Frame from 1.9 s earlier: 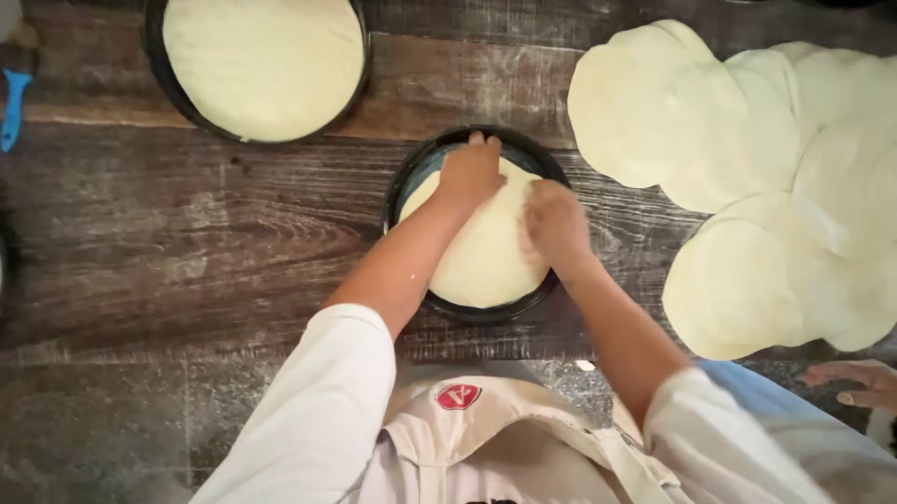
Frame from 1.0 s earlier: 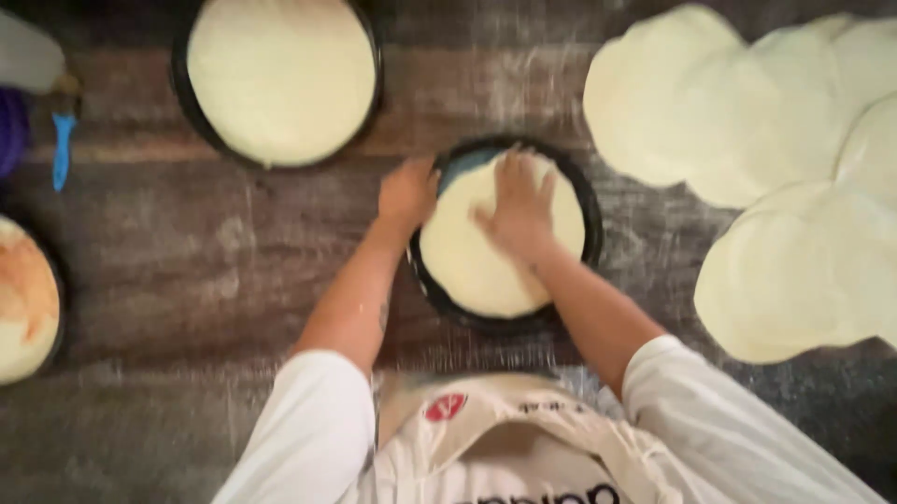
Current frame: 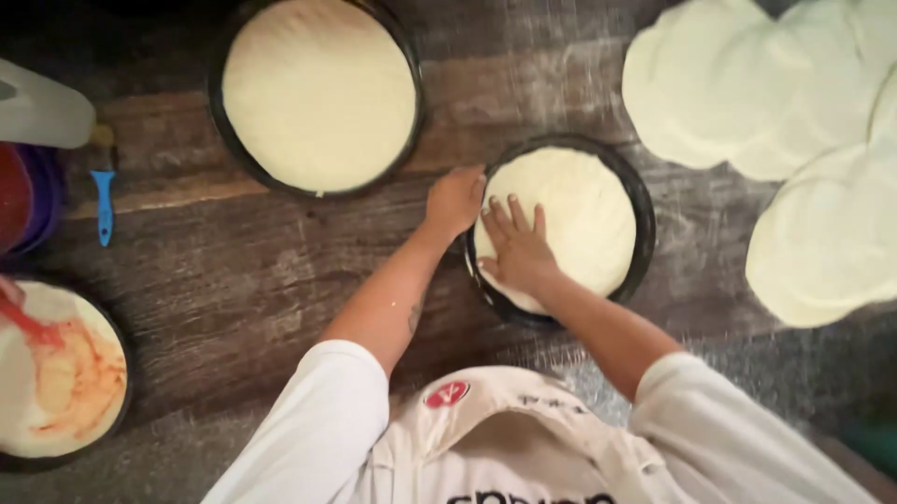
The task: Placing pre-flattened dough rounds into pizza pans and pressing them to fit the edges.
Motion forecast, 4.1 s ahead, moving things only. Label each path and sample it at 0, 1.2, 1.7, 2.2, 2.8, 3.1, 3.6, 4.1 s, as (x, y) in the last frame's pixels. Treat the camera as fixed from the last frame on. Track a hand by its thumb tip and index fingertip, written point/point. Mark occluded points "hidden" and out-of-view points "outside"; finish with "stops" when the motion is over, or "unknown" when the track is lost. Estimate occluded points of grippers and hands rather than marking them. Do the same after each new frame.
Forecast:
black round pizza pan: (558, 231) (566, 230) (572, 236) (584, 239) (551, 269) (534, 296) (488, 285) (487, 281)
flat dough round: (555, 228) (561, 230) (569, 238) (579, 239) (549, 270) (547, 306) (486, 285) (492, 284)
right hand: (478, 261)/(485, 213) (549, 241)/(568, 208) (658, 256)/(651, 275) (709, 295)/(706, 299) (650, 278)/(655, 290) (603, 270)/(611, 275) (576, 272)/(584, 283) (573, 267)/(582, 282)

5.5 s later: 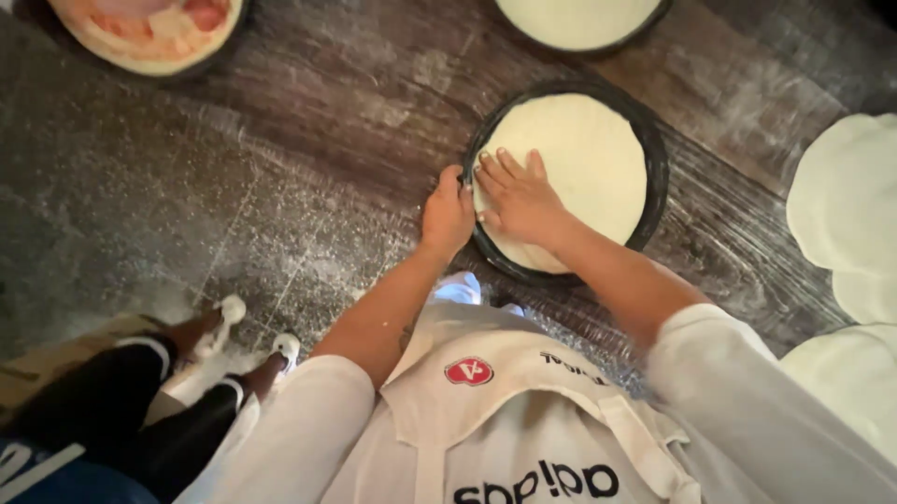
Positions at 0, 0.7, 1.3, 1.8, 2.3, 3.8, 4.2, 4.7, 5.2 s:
black round pizza pan: (566, 182) (566, 180) (576, 188) (573, 196) (579, 184) (411, 92) (523, 120) stops
flat dough round: (561, 182) (562, 177) (584, 189) (587, 195) (583, 183) (411, 96) (515, 118) stops
black round pizza pan: outside outside outside outside outside outside outside outside (623, 217)
left hand: (466, 188)/(459, 170) (467, 190)/(461, 173) (519, 251)/(501, 193) (517, 260)/(511, 215) (504, 261)/(493, 241) (387, 135)/(389, 124) outside/(702, 31) outside (515, 223)/(498, 225)
right hand: (480, 215)/(479, 165) (502, 160)/(526, 107) (574, 172)/(617, 127) (525, 259)/(539, 207) (510, 261)/(509, 216) (637, 239)/(635, 245) (713, 237)/(687, 254) (725, 243)/(696, 265) (682, 289)/(658, 287)

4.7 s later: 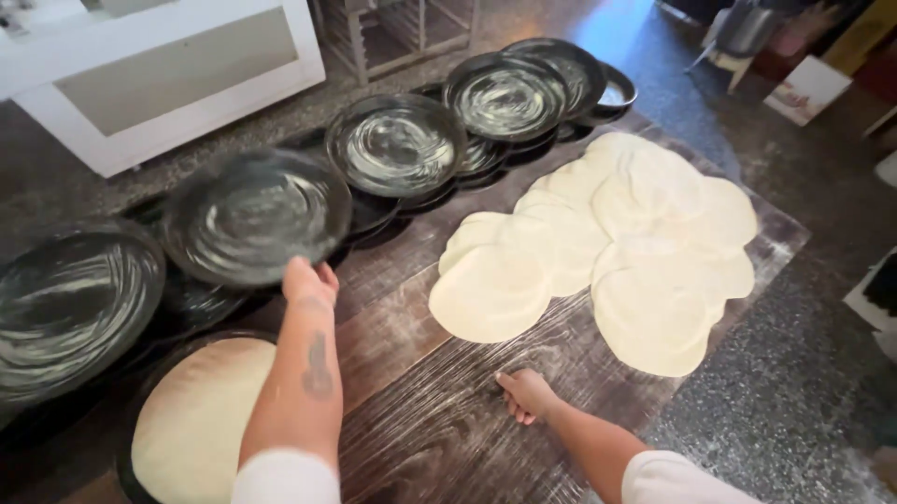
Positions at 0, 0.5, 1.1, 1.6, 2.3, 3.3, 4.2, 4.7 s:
black round pizza pan: (258, 217) (446, 456) (451, 455) (451, 455) (451, 455) (451, 455) (451, 455) (449, 471)
flat dough round: (649, 325) (649, 325) (658, 321) (672, 308) (628, 292) (660, 431) (448, 457) (460, 475)
left hand: (310, 263)/(312, 264) outside (502, 489)/(504, 498) (687, 347)/(685, 352) (613, 273)/(630, 267) (574, 451)/(595, 423) outside (410, 419)/(406, 418)
right hand: (497, 373)/(508, 401) (523, 427)/(519, 439) (667, 353)/(670, 346) (687, 332)/(690, 327) (653, 268)/(652, 264) (642, 365)/(598, 376) (516, 459)/(515, 444) (456, 469)/(438, 433)

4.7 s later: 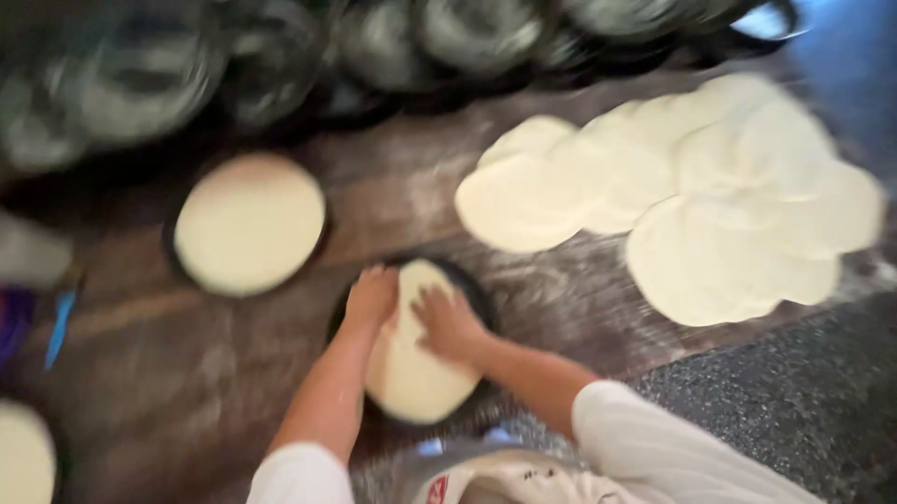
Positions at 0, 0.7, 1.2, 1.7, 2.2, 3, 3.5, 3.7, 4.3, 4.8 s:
black round pizza pan: (415, 340) (410, 332) (417, 323) (422, 320) (411, 338) (399, 349) (393, 358) (387, 365) (382, 359) (390, 362)
flat dough round: (419, 343) (411, 335) (410, 324) (422, 321) (410, 338) (397, 351) (389, 358) stops
left hand: (397, 286)/(395, 285) (366, 287)/(364, 292) (351, 285)/(350, 298) (363, 294)/(356, 279) (477, 348)/(464, 301) (447, 384)/(428, 339) (432, 358)/(404, 324) (432, 354)/(403, 321) (450, 361)/(431, 315) (430, 329)/(402, 291)
right hand: (421, 341)/(417, 307) (375, 333)/(378, 289) (356, 343)/(362, 294) (375, 345)/(370, 309) (490, 302)/(486, 281) (481, 378)/(487, 384) (470, 412)/(474, 428) (486, 351)/(495, 361) (477, 354)/(487, 359) (468, 343)/(488, 353)

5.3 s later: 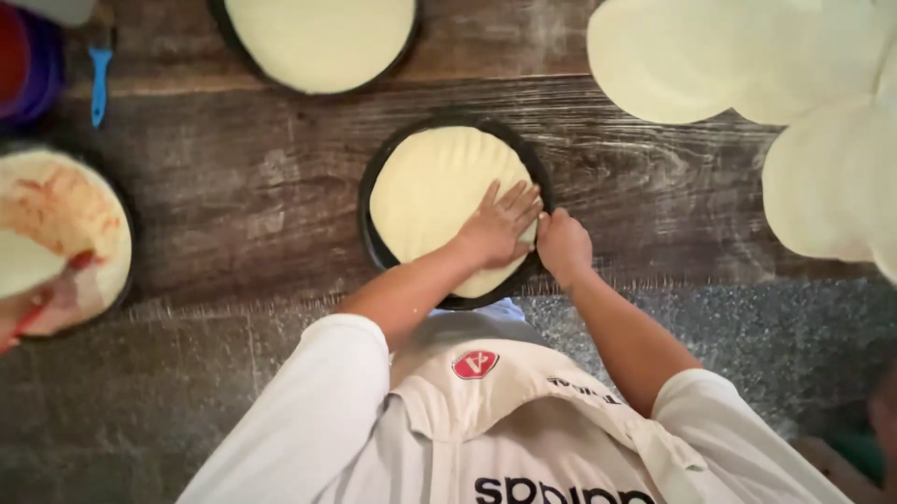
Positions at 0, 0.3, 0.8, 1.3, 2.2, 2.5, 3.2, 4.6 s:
black round pizza pan: (455, 213) (457, 227) (449, 212) (452, 218) (464, 195) (463, 184) (438, 204) (456, 204)
flat dough round: (453, 211) (454, 226) (454, 212) (452, 217) (462, 197) (463, 186) (444, 206) (452, 204)
left hand: (531, 259)/(538, 214) (495, 239)/(494, 208) (374, 255)/(362, 243) (378, 257)/(365, 243) (386, 225)/(374, 208) (382, 218)/(373, 203) (360, 236)/(356, 228) (363, 238)/(361, 229)
right hand: (544, 225)/(555, 238) (544, 234)/(553, 237) (431, 294)/(399, 267) (395, 266)/(380, 223) (403, 245)/(398, 202) (412, 256)/(413, 210) (475, 227)/(495, 235) (389, 271)/(386, 229)

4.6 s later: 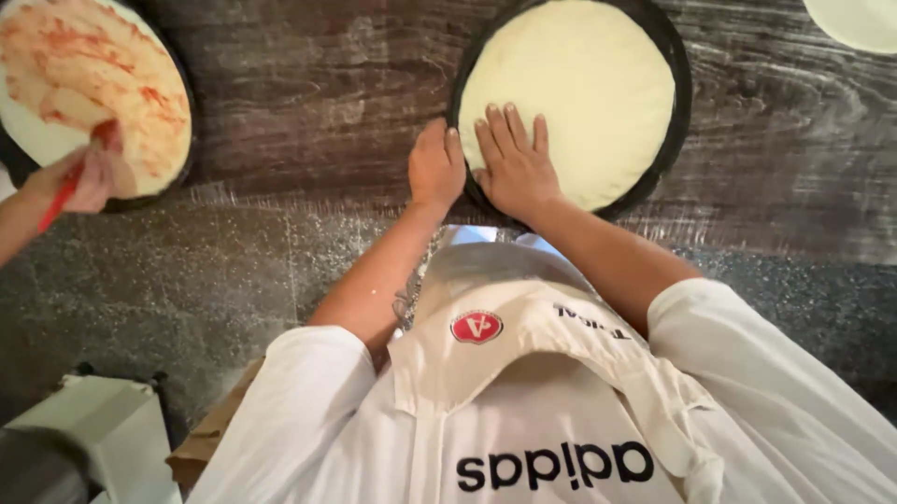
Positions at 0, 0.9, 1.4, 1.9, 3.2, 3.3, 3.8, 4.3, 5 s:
black round pizza pan: (570, 105) (521, 115) (426, 141) (408, 148) (332, 54) stops
flat dough round: (566, 105) (528, 113) (429, 142) (407, 143) (338, 58) stops
black round pizza pan: hidden hidden hidden hidden (581, 108) (580, 100) (630, 48) stops
left hand: (451, 133)/(447, 122) (588, 261)/(608, 213) (401, 233)/(386, 233) (351, 209)/(363, 215) (593, 75)/(567, 43) (661, 84)/(642, 52) outside outside outside
right hand: (478, 177)/(480, 126) (656, 171)/(646, 167) (550, 167)/(553, 163) outside (857, 184)/(846, 185) outside outside outside outside

